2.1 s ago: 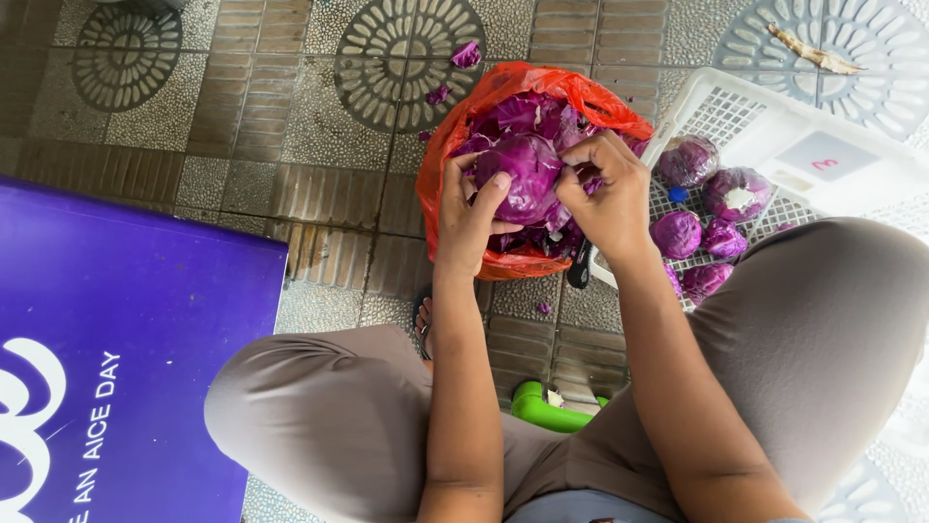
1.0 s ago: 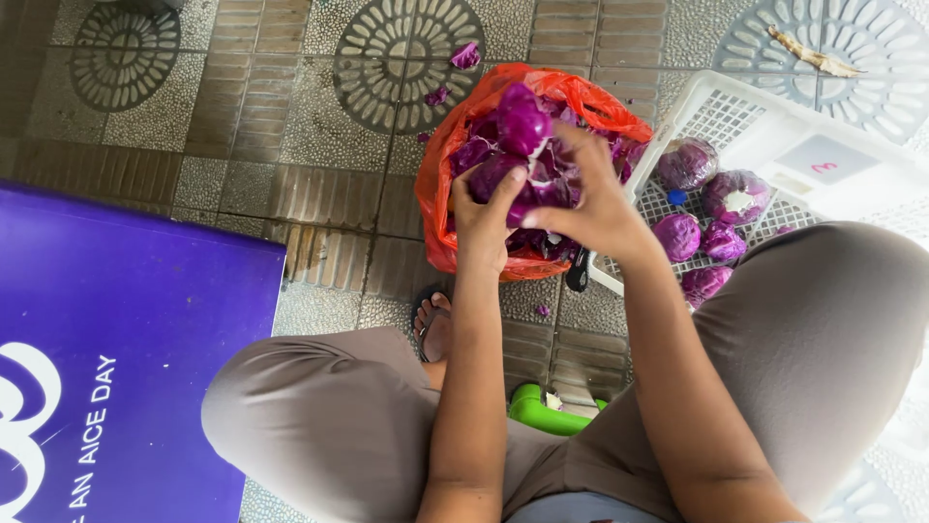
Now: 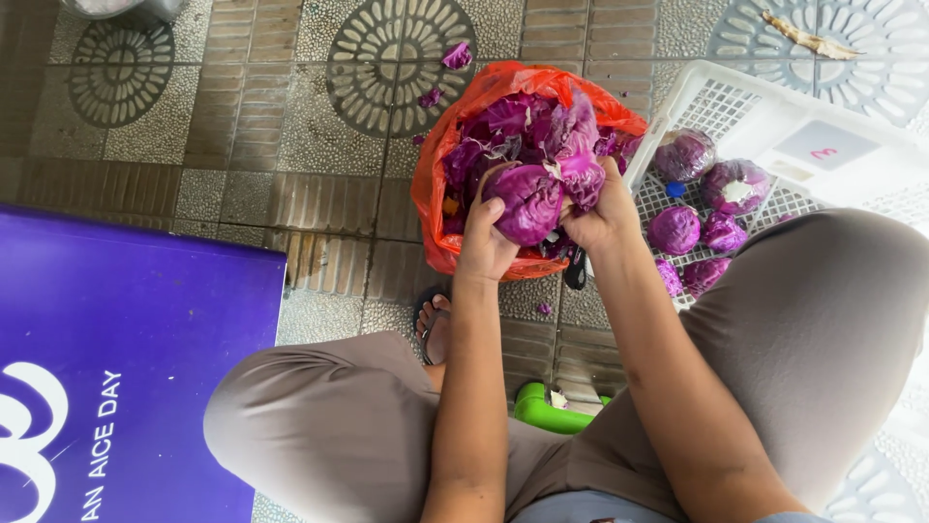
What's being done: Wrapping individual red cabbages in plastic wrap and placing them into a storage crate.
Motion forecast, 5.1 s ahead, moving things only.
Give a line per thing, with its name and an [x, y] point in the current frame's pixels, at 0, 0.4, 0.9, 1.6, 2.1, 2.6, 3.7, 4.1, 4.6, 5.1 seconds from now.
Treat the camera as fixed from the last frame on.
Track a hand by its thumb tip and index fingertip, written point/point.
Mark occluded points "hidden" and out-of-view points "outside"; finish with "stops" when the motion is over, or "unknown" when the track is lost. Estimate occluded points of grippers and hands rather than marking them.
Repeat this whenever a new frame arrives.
red cabbage head: [523, 202] [478, 202] [483, 173] [500, 160] [508, 161] [508, 161] [517, 189] stops
left hand: [507, 202]/[510, 166] [442, 197]/[500, 183] [431, 179]/[482, 157] [467, 161]/[481, 159] [473, 162]/[483, 167] [474, 155]/[481, 171] [535, 202]/[499, 161] [554, 216]/[501, 160] [555, 217]/[501, 159] [526, 208]/[506, 152]
right hand: [579, 157]/[585, 175] [630, 137]/[632, 159] [521, 194]/[529, 146] [496, 197]/[527, 130] [513, 190]/[538, 133] [557, 155]/[557, 158] [647, 111]/[616, 132] [544, 172]/[538, 163] [547, 177]/[545, 164] [600, 131]/[604, 151]

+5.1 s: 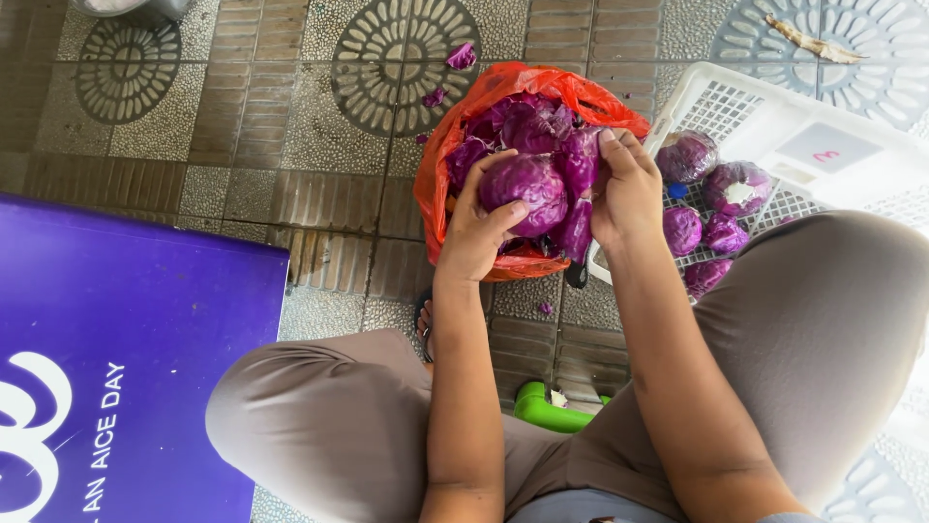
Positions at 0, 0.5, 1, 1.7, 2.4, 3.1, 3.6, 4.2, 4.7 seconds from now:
red cabbage head: [523, 195] [534, 200] [526, 214] [503, 175] [507, 167] [506, 164] [493, 169] [500, 173] [500, 173]
left hand: [530, 207]/[510, 151] [555, 228]/[532, 161] [490, 209]/[523, 186] [441, 175]/[500, 160] [509, 184]/[484, 158] [518, 187]/[473, 154] [445, 170]/[500, 158] [474, 166]/[483, 157] [480, 171]/[461, 170]
right hand: [604, 131]/[608, 151] [607, 135]/[606, 148] [596, 163]/[606, 165] [562, 164]/[578, 135] [521, 189]/[533, 130] [542, 183]/[543, 185] [570, 189]/[570, 189] [536, 179]/[546, 165] [534, 190]/[545, 156]

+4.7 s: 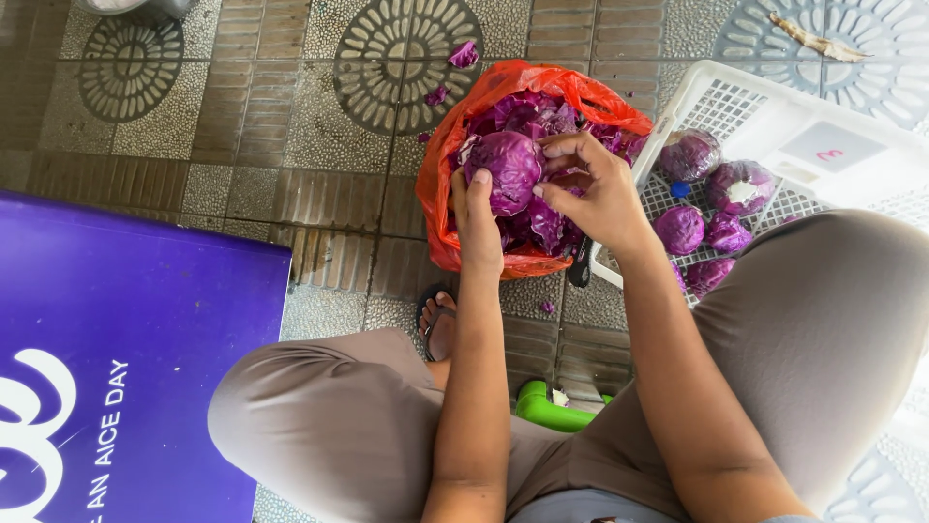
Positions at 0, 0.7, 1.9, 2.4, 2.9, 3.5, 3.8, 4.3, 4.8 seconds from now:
red cabbage head: [502, 171] [517, 167] [516, 178] [513, 181] [526, 184] [515, 189] [522, 197] [516, 189] [520, 200]
left hand: [483, 169]/[463, 168] [485, 163]/[486, 142] [531, 164]/[478, 159] [535, 175]/[476, 148] [537, 178]/[498, 153] [541, 188]/[506, 153] [512, 185]/[500, 168] [552, 227]/[510, 176] [554, 225]/[519, 168]
right hand: [537, 189]/[548, 154] [569, 170]/[571, 164] [544, 161]/[546, 152] [546, 184]/[545, 163] [572, 162]/[567, 160] [566, 166]/[567, 164] [606, 150]/[605, 145] [531, 196]/[533, 165] [554, 194]/[547, 188]

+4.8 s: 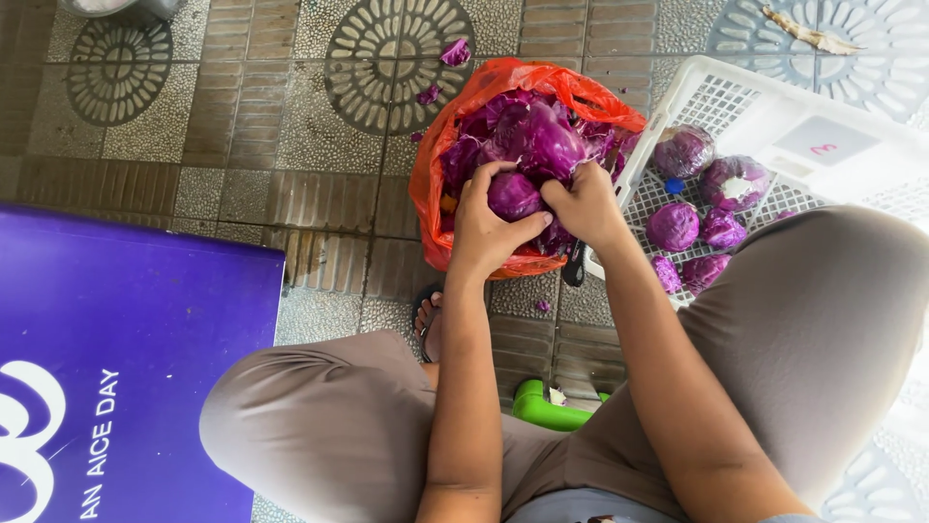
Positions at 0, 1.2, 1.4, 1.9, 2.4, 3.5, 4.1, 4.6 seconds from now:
red cabbage head: [515, 198] [476, 179] [480, 175] [482, 179] [485, 183] [494, 199] [495, 215] [464, 205]
black-handled knife: [575, 261] [575, 261] [575, 261] [597, 213] [544, 216] [540, 206] [533, 218] [561, 209]
left hand: [550, 223]/[513, 166] [435, 175]/[495, 167] [434, 169]/[488, 159] [425, 172]/[489, 156] [455, 176]/[471, 153] [475, 179]/[481, 168] [468, 179]/[504, 199] [418, 174]/[472, 183]
right hand: [549, 191]/[542, 185] [529, 206]/[558, 130] [574, 184]/[586, 120] [594, 194]/[611, 191] [557, 184]/[542, 138] [536, 200]/[527, 162] [531, 202]/[518, 171] [548, 158]/[541, 163]

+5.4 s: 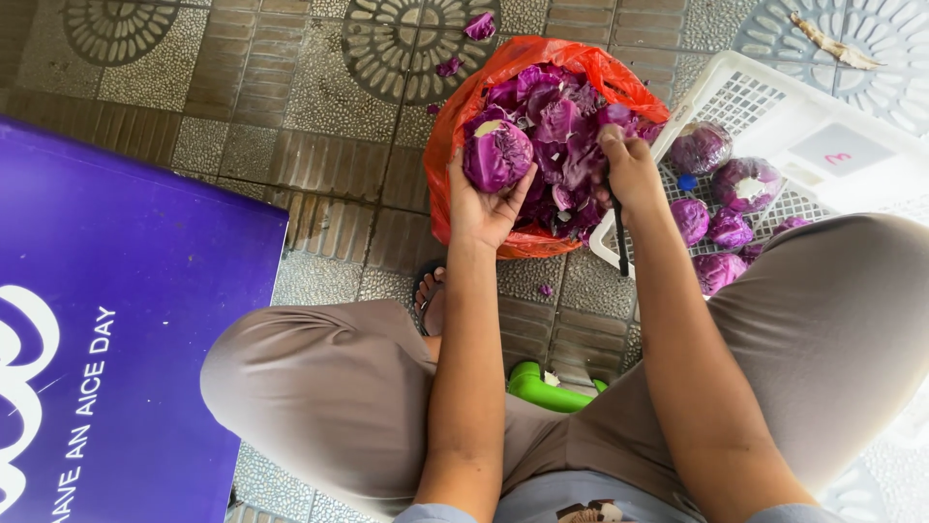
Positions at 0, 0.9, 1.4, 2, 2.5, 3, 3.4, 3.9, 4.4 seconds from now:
red cabbage head: [496, 155] [533, 165] [550, 174] [547, 182] [538, 152] [577, 160] [649, 147] [777, 222] [762, 305]
black-handled knife: [615, 203] [620, 242] stops
left hand: [455, 146]/[501, 152] [500, 136]/[520, 147] [538, 146]/[541, 154] [536, 146]/[552, 182] [502, 144]/[521, 142] [495, 146]/[499, 124] [600, 160]/[598, 128] [751, 227]/[762, 203] [762, 267]/[762, 252]
right hand: [609, 134]/[604, 148] [553, 165]/[559, 130] [579, 134]/[573, 138] [579, 134]/[581, 146] [608, 130]/[614, 107] [625, 126]/[569, 131] [708, 137]/[640, 124] [785, 211]/[794, 219] [774, 283]/[762, 302]

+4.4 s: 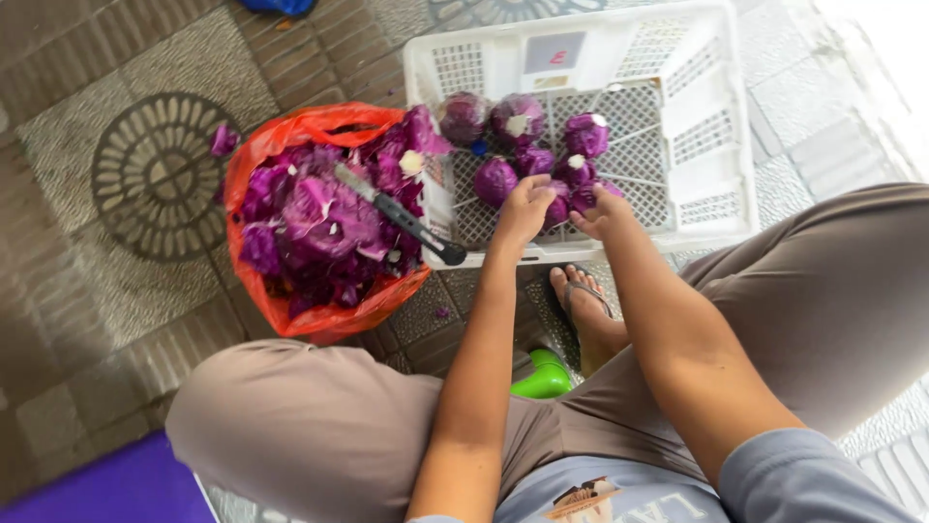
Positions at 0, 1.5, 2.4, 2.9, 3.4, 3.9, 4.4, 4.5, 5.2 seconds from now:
black-handled knife: [398, 214] [401, 212] [321, 106] [346, 117] [219, 50] [124, 80] [271, 103] [272, 109] [497, 134]
orange plastic bag of cabbage leaves: [328, 222] [328, 222] [322, 212] [330, 216] [309, 206] [292, 209] stops
left hand: [553, 191]/[549, 176] [414, 226]/[404, 229] [300, 160]/[300, 135] [333, 132]/[328, 125] [212, 91]/[206, 88] [128, 116]/[120, 129] [257, 151]/[241, 133] [261, 157]/[243, 137] [450, 156]/[436, 127]
right hand: [592, 179]/[600, 195] [369, 169]/[386, 148] [319, 245]/[328, 179] [313, 252]/[320, 197] [275, 214]/[280, 149] [277, 184]/[253, 132] [281, 228]/[255, 186] [318, 223]/[321, 210] [487, 125]/[489, 126]

